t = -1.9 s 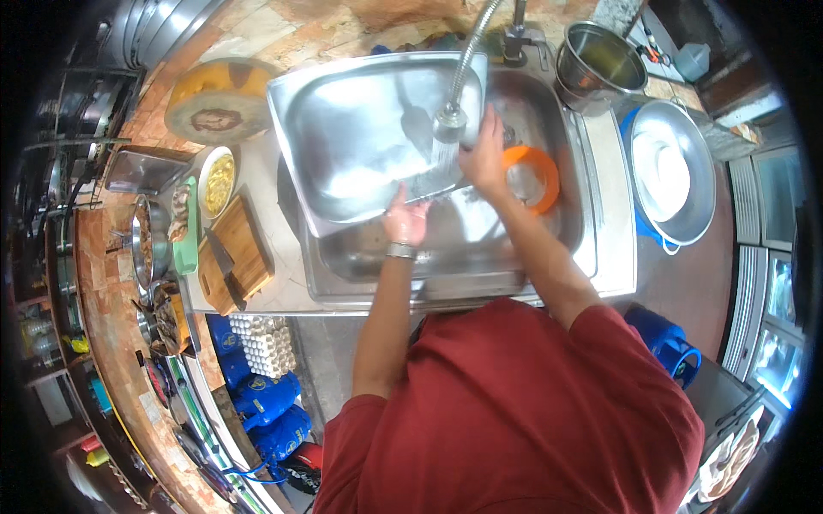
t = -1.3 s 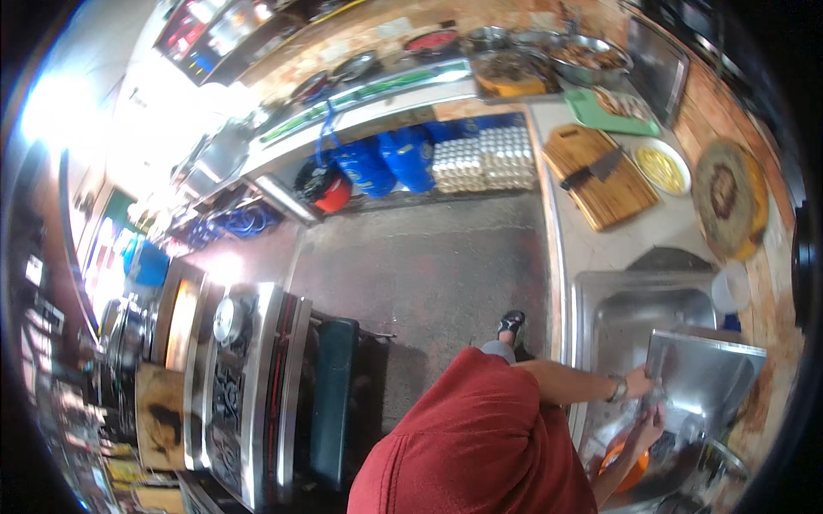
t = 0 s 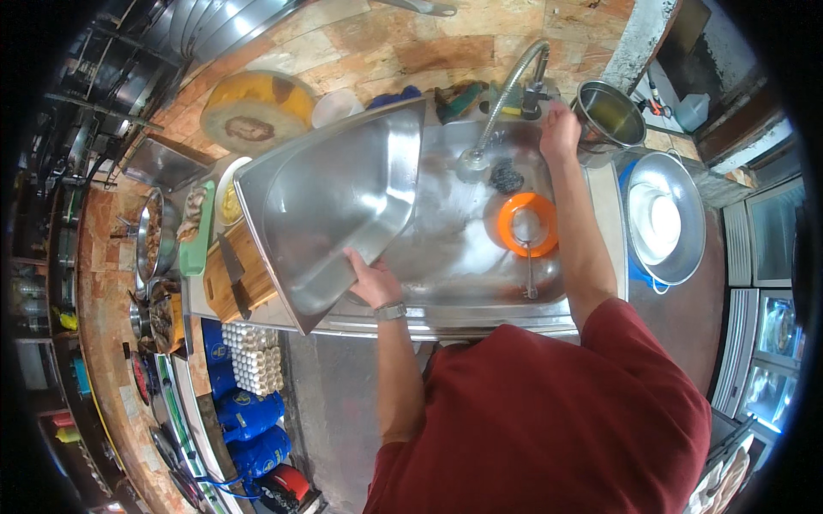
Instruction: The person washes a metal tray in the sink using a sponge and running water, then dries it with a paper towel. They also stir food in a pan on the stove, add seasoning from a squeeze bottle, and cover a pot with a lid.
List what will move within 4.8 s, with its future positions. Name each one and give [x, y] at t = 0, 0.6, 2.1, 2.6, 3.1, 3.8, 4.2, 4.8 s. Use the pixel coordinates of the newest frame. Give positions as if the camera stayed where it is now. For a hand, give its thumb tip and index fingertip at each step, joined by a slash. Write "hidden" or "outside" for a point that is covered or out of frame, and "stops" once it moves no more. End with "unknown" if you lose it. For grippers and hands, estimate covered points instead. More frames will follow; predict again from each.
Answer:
rectangular steel tray: [332, 206] [428, 263] [561, 256] [722, 216] [692, 234] [702, 243] [604, 294] hidden
left hand: [347, 248]/[341, 243] [355, 226]/[348, 203] [424, 181]/[429, 181] [455, 248]/[459, 244] [414, 261]/[418, 258] [412, 274]/[416, 272] [368, 342]/[370, 347] [363, 474]/[375, 457]
right hand: [556, 102]/[553, 100] [481, 268]/[459, 185] [641, 268]/[647, 239] [744, 267]/[766, 238] [683, 243]/[697, 221] [618, 239]/[633, 224] [391, 340]/[393, 338] [306, 457]/[303, 452]

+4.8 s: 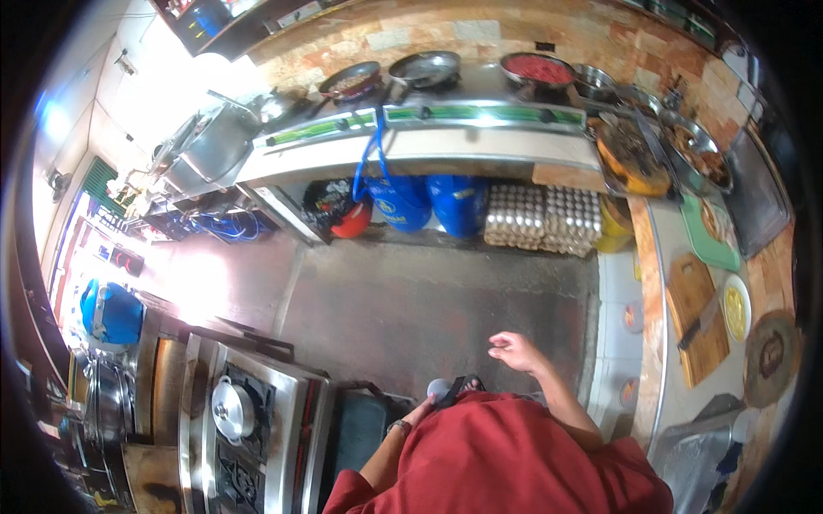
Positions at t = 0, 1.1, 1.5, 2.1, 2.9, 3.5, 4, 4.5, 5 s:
red frying pan with chopped meat and vegetables: [351, 81] [336, 88] [328, 79] [337, 82] [365, 82] [362, 84] [362, 84] [362, 84] [343, 89]
left hand: [434, 394]/[451, 403] [340, 311]/[344, 315] [288, 243]/[291, 243] [288, 247]/[292, 248] [302, 270]/[306, 273] [298, 289]/[302, 295] [290, 293]/[294, 297] [297, 295]/[300, 295] [293, 277]/[297, 277]
right hand: [490, 352]/[489, 340] [338, 114]/[338, 115] [321, 100]/[321, 100] [323, 111]/[325, 109] [357, 104]/[354, 106] [303, 209]/[302, 224] [317, 219]/[320, 230] [378, 247]/[386, 257] [314, 114]/[312, 123]

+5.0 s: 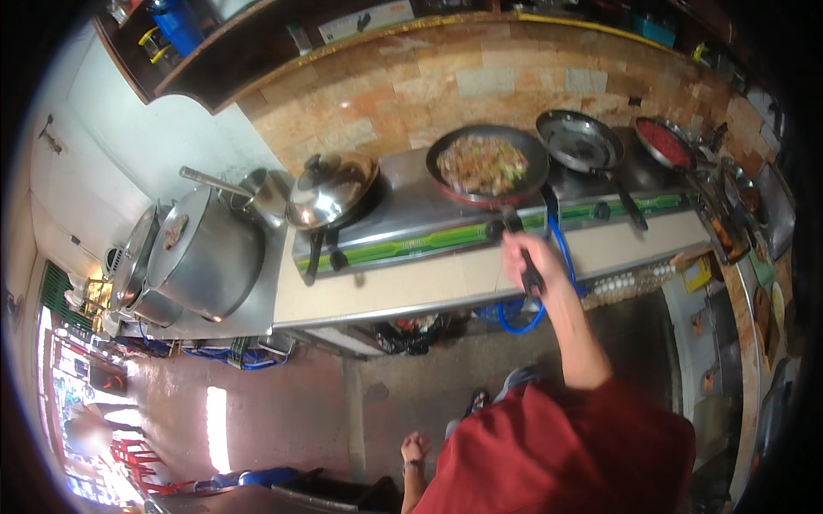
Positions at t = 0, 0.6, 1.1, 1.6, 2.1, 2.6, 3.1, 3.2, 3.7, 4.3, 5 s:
red frying pan with chopped meat and vegetables: [487, 164] [485, 151] [488, 153] [491, 152] [478, 149] [470, 146] [464, 146] [465, 145] [457, 143] [492, 140] [499, 150]
domed steel lid with black knob: [329, 189] [329, 189] [329, 189] [329, 189] [307, 191] [326, 188] [344, 190] stops
left hand: [417, 430]/[420, 428] [418, 418]/[420, 416] [433, 396]/[433, 392] [280, 281]/[283, 280] [296, 171]/[286, 171] [316, 165]/[310, 158] [343, 165]/[338, 157] [344, 166]/[339, 156] [335, 174]/[322, 152] [441, 337]/[434, 319] [463, 387]/[459, 376]
right hand: [509, 227]/[524, 250] [508, 222]/[520, 239] [502, 207]/[508, 213] [510, 208]/[510, 211] [508, 226]/[502, 223] [504, 223]/[498, 221] [500, 218]/[493, 217] [498, 218]/[491, 217] [479, 215]/[479, 215] [505, 210]/[505, 210] [500, 216]/[505, 224]

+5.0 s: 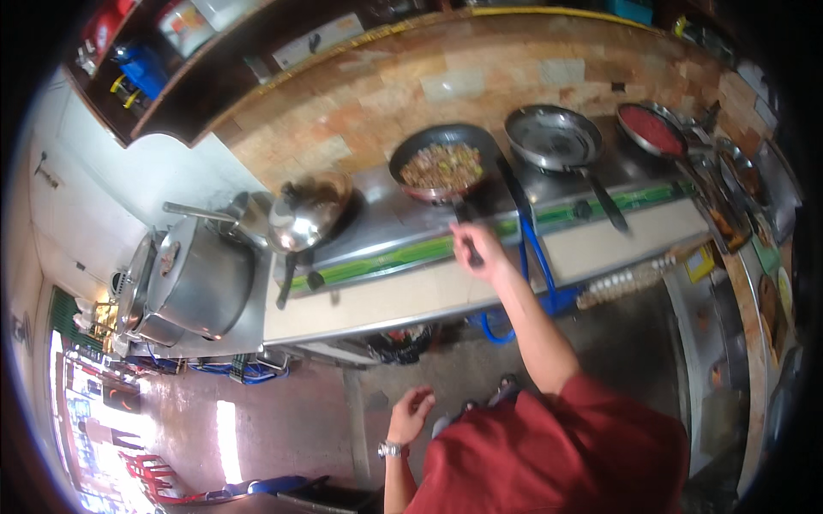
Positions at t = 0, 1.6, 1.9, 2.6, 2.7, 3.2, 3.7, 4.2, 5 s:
red frying pan with chopped meat and vegetables: [444, 162] [500, 132] [456, 157] [446, 162] stops
yellow squeeze bottle: hidden hidden [636, 21] [507, 123] [497, 121] [519, 90] [524, 90] [505, 85] [643, 7]
left hand: [435, 400]/[433, 390] [425, 364]/[383, 369] [459, 268]/[461, 279] [476, 300]/[482, 314] [473, 350]/[481, 361] [525, 461]/[528, 463] [500, 449]/[503, 450] [511, 448]/[514, 447] [517, 387]/[517, 389]

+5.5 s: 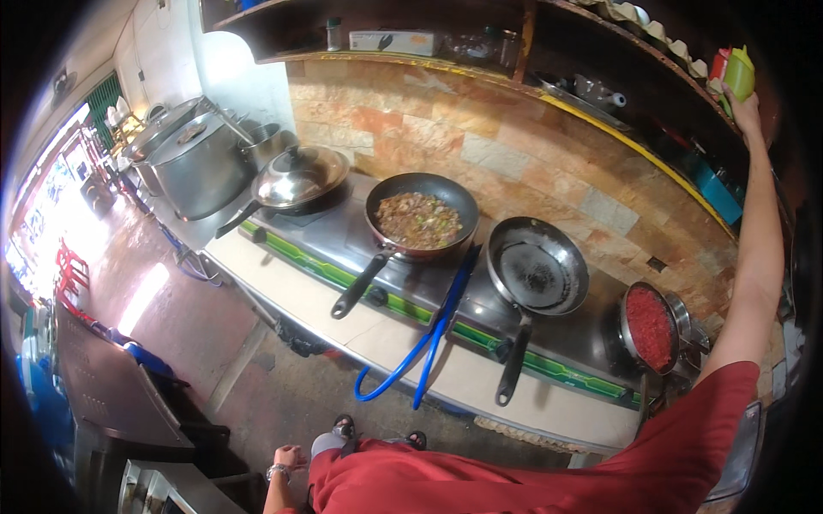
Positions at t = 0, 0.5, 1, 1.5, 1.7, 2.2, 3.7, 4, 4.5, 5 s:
red frying pan with chopped meat and vegetables: [422, 215] [422, 215] [410, 224] [410, 223] [390, 225] [412, 222] [407, 220] [408, 219] [404, 219] [415, 214]
yellow squeeze bottle: [738, 80] [712, 69] [712, 69] [712, 69] [712, 69] [712, 69] [712, 69] [712, 69] hidden hidden
left hand: [301, 445]/[303, 448] [298, 397]/[301, 398] [267, 418]/[272, 419] [267, 417]/[273, 418] [267, 411]/[273, 413] [268, 414]/[274, 415] [270, 421]/[273, 423] [265, 425]/[269, 427] [264, 417]/[269, 417] [266, 417]/[271, 419]
right hand: [729, 78]/[741, 81] [367, 297]/[365, 300] [359, 306]/[357, 302] [348, 287]/[349, 303] [332, 295]/[334, 310] [361, 277]/[362, 289] [360, 275]/[362, 279] [347, 292]/[349, 298] [353, 289]/[353, 294] [363, 278]/[361, 292]

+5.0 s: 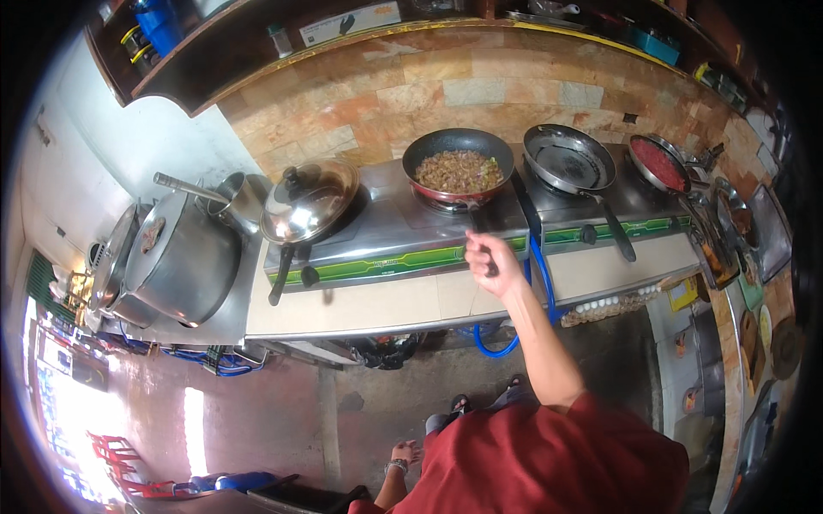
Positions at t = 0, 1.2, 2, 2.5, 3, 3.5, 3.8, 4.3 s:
left hand: [409, 442]/[414, 441] [410, 440]/[417, 438] [410, 432]/[414, 428] [425, 401]/[429, 402] [473, 273]/[470, 275] [451, 252]/[475, 262] [464, 244]/[476, 245] [439, 264]/[440, 269]
right hand: [476, 236]/[482, 248] [468, 231]/[474, 238] [474, 248]/[477, 252] [463, 229]/[469, 238] [471, 246]/[470, 248] [498, 253]/[502, 247] [619, 276]/[619, 265] [707, 246]/[712, 241]

